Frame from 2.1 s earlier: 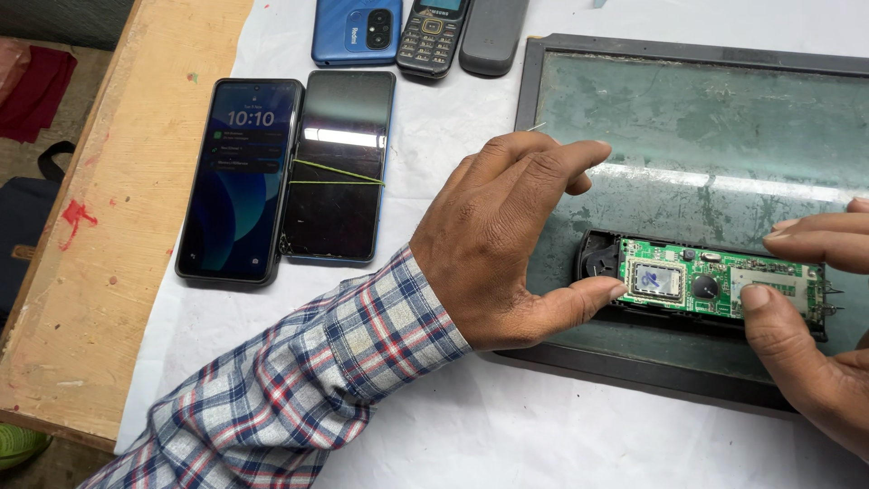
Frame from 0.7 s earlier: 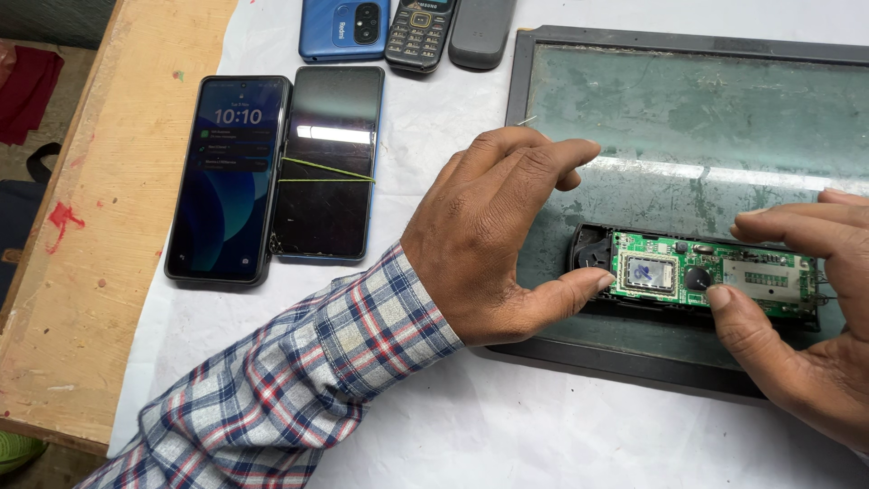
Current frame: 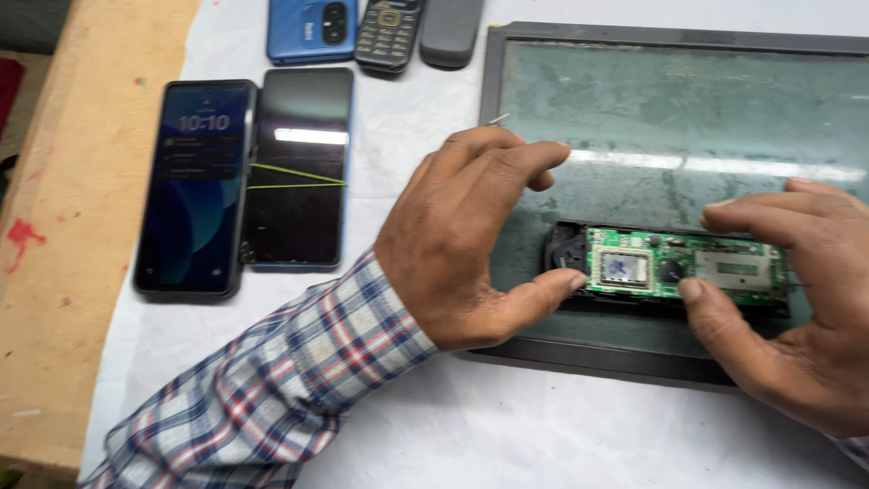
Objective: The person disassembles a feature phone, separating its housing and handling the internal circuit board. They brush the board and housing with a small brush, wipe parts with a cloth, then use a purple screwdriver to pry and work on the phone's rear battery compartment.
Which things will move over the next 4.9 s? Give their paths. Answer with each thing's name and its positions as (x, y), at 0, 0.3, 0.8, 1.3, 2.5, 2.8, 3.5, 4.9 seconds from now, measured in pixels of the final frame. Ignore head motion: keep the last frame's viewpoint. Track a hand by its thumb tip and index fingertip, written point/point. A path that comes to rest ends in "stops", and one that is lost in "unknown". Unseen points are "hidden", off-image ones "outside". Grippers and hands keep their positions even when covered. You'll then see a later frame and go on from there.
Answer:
opened black phone with green circuit board: (669, 269) (669, 269) (669, 269) (669, 269) (700, 283) (715, 292) (736, 374) (693, 392)
left hand: (568, 278)/(560, 152) (563, 286)/(561, 156) (555, 296)/(554, 174) (544, 287)/(540, 173) (682, 297)/(650, 265) (690, 307)/(672, 267) (758, 346)/(759, 321) (699, 404)/(720, 386)
right hand: (698, 291)/(721, 213) (688, 323)/(706, 207) outside outside outside outside outside outside

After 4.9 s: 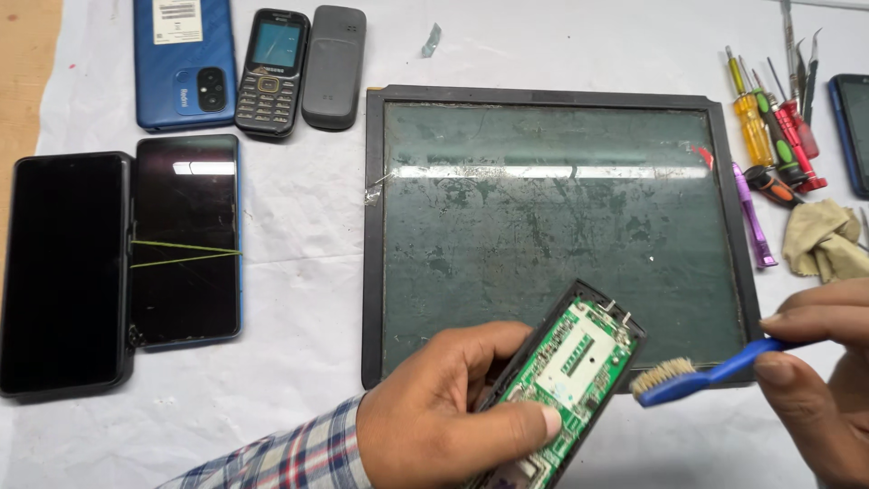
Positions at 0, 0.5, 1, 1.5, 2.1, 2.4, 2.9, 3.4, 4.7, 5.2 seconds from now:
opened black phone with green circuit board: (546, 407) (543, 418) (531, 414) (525, 406) (526, 395) (520, 370) (516, 327) (536, 356) (554, 397) (550, 405)
blue toothbrush: (754, 353) (693, 366) (680, 360) (693, 351) (653, 362) (637, 416) (645, 367) (622, 344) (667, 297) (708, 270)
left hand: (547, 419)/(570, 395) (543, 427)/(568, 405) (539, 422)/(570, 386) (544, 393)/(562, 367) (541, 384)/(560, 349) (537, 356)/(552, 319) (473, 269)/(551, 304) (492, 308)/(564, 287) (561, 431)/(587, 328) (561, 399)/(589, 361)
right hand: (766, 356)/(784, 341) (681, 368)/(700, 336) (668, 367)/(680, 334) (682, 375)/(693, 338) (623, 394)/(625, 357) (633, 446)/(639, 403) (637, 381)/(655, 350) (621, 352)/(627, 321) (683, 299)/(700, 275) (709, 280)/(726, 269)

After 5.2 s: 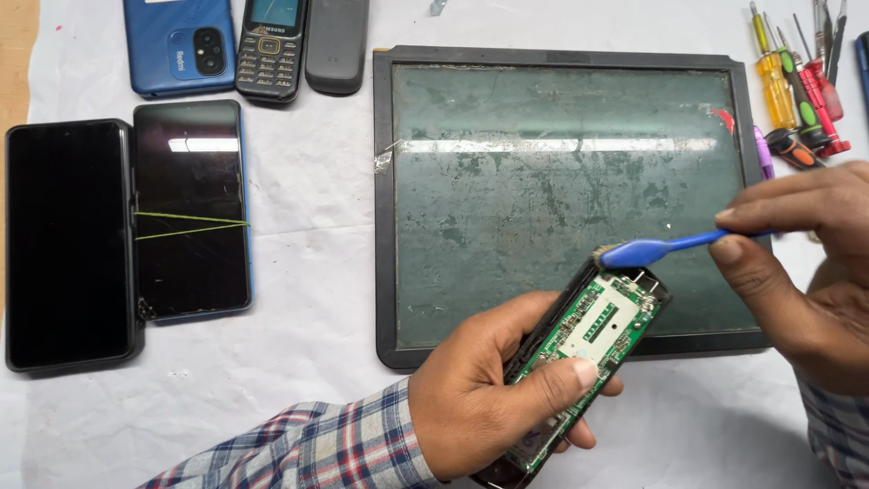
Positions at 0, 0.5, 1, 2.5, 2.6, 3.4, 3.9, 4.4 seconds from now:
opened black phone with green circuit board: (568, 369) (564, 363) (554, 359) (545, 385) (537, 381) (531, 296) stops
blue toothbrush: (726, 235) (737, 267) (757, 287) outside outside outside stops
beige cleaning cloth: (843, 209) (843, 209) (843, 209) (843, 209) (843, 209) (852, 202) (558, 222) (525, 249)
left hand: (581, 363)/(606, 326) (575, 351)/(597, 309) (568, 346)/(589, 308) (522, 407)/(556, 355) (522, 400)/(544, 329) (524, 350)/(539, 245) (494, 253)/(564, 227) (484, 243)/(568, 272)
right hand: (727, 245)/(746, 233) (735, 285)/(755, 259) (754, 287)/(777, 274) outside outside (849, 177)/(863, 173) (559, 264)/(560, 231) (540, 259)/(539, 226)

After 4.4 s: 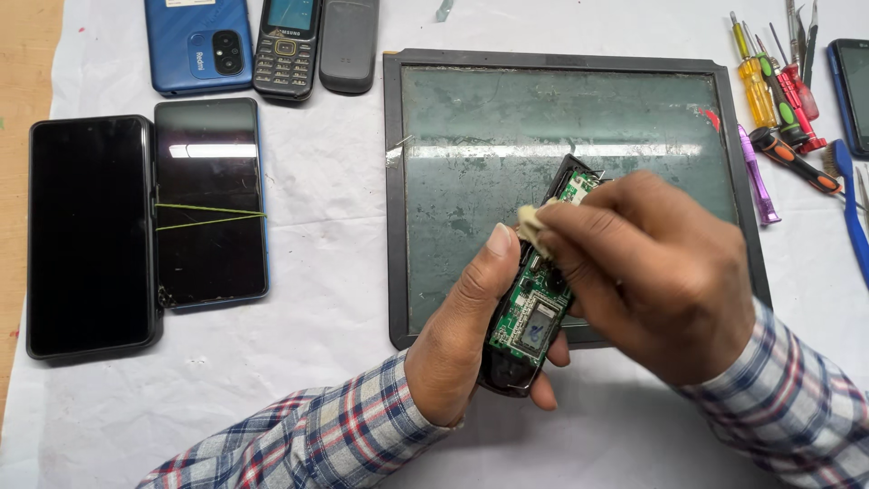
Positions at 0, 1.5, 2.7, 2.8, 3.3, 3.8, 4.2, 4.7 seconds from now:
opened black phone with green circuit board: (543, 278) (536, 270) (489, 215) (487, 214) (476, 213) (473, 211) (490, 214) (560, 274)
beige cleaning cloth: (538, 228) (521, 293) (583, 267) (570, 269) (547, 325) (567, 317) (619, 317) (796, 261)
left hand: (497, 227)/(571, 261) (489, 234)/(561, 257) (528, 262)/(514, 225) (525, 264)/(511, 229) (521, 262)/(502, 229) (522, 261)/(500, 226) (525, 273)/(510, 231) (542, 324)/(545, 273)
right hand: (548, 244)/(547, 211) (544, 332)/(533, 294) (602, 279)/(608, 247) (583, 286)/(589, 258) (569, 347)/(560, 314) (586, 323)/(576, 296) (642, 291)/(637, 260) (824, 232)/(817, 218)

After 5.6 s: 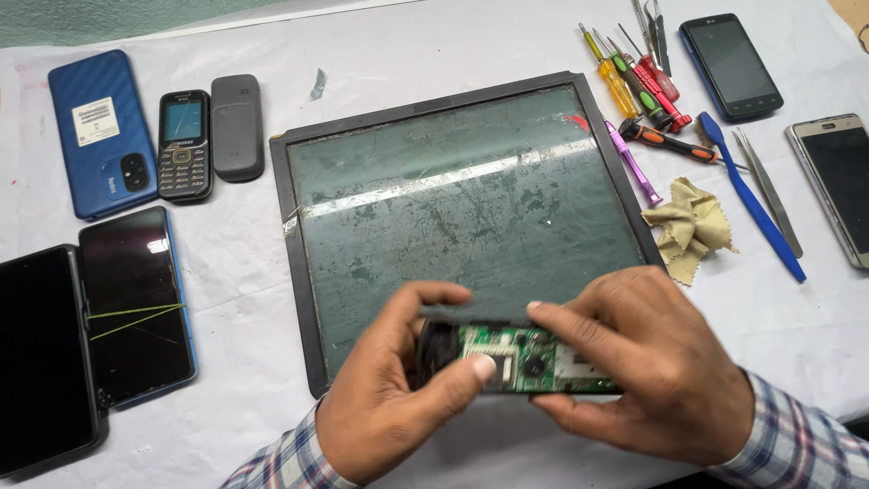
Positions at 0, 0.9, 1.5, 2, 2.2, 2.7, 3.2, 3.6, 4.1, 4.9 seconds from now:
opened black phone with green circuit board: (532, 359) (808, 17) (773, 4) (773, 4) (773, 4) hidden hidden hidden hidden hidden
blue LG smartphone: (729, 68) (729, 68) (729, 68) (724, 60) (734, 37) (456, 258) (438, 261) (445, 260) (440, 303) (384, 276)
left hand: (483, 363)/(471, 303) (403, 342)/(391, 316) (384, 347)/(379, 305) (402, 328)/(398, 298) (407, 328)/(400, 295) (412, 293)/(420, 260) (391, 271)/(414, 262) (393, 266)/(409, 253) (429, 310)/(415, 254) (365, 267)/(372, 244)
right hand: (554, 400)/(539, 309) (743, 28)/outside (750, 5)/outside (685, 82)/(769, 33) (702, 50)/(774, 21) (476, 316)/(489, 195) (479, 298)/(491, 211) (480, 286)/(488, 225) (457, 334)/(460, 289) (466, 325)/(451, 287)

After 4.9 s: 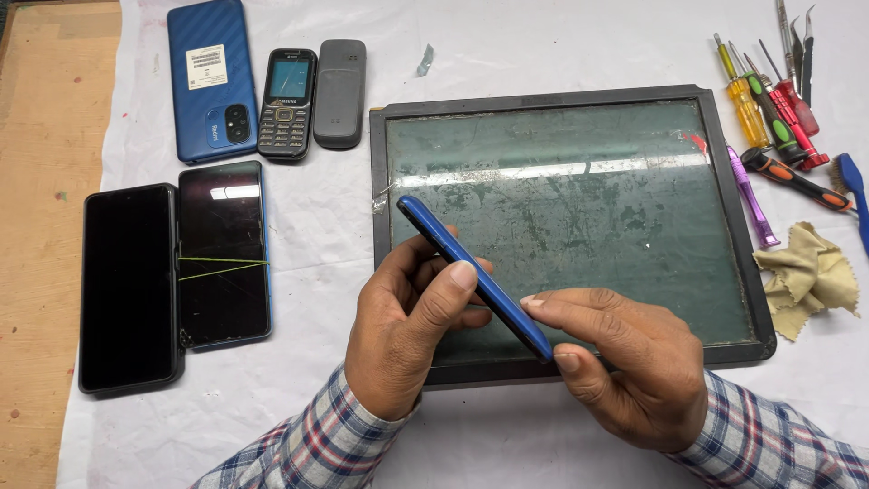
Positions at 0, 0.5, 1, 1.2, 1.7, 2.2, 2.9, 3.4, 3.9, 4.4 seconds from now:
blue LG smartphone: (478, 280) (483, 290) (492, 288) (479, 293) (477, 301) (479, 303) (500, 321) (524, 339) (531, 353) (535, 361)
left hand: (459, 267)/(453, 238) (504, 299)/(457, 234) (532, 340)/(462, 240) (512, 323)/(478, 267) (530, 332)/(473, 259) (530, 340)/(470, 263) (537, 369)/(495, 275) (554, 394)/(519, 289) (545, 417)/(533, 292) (548, 425)/(536, 302)
right hand: (556, 347)/(543, 303) (551, 366)/(536, 317) (561, 353)/(546, 289) (557, 345)/(549, 285) (548, 383)/(528, 301) (543, 389)/(508, 305) (572, 365)/(532, 298) (573, 363)/(537, 294) (604, 340)/(545, 255) (616, 339)/(552, 268)

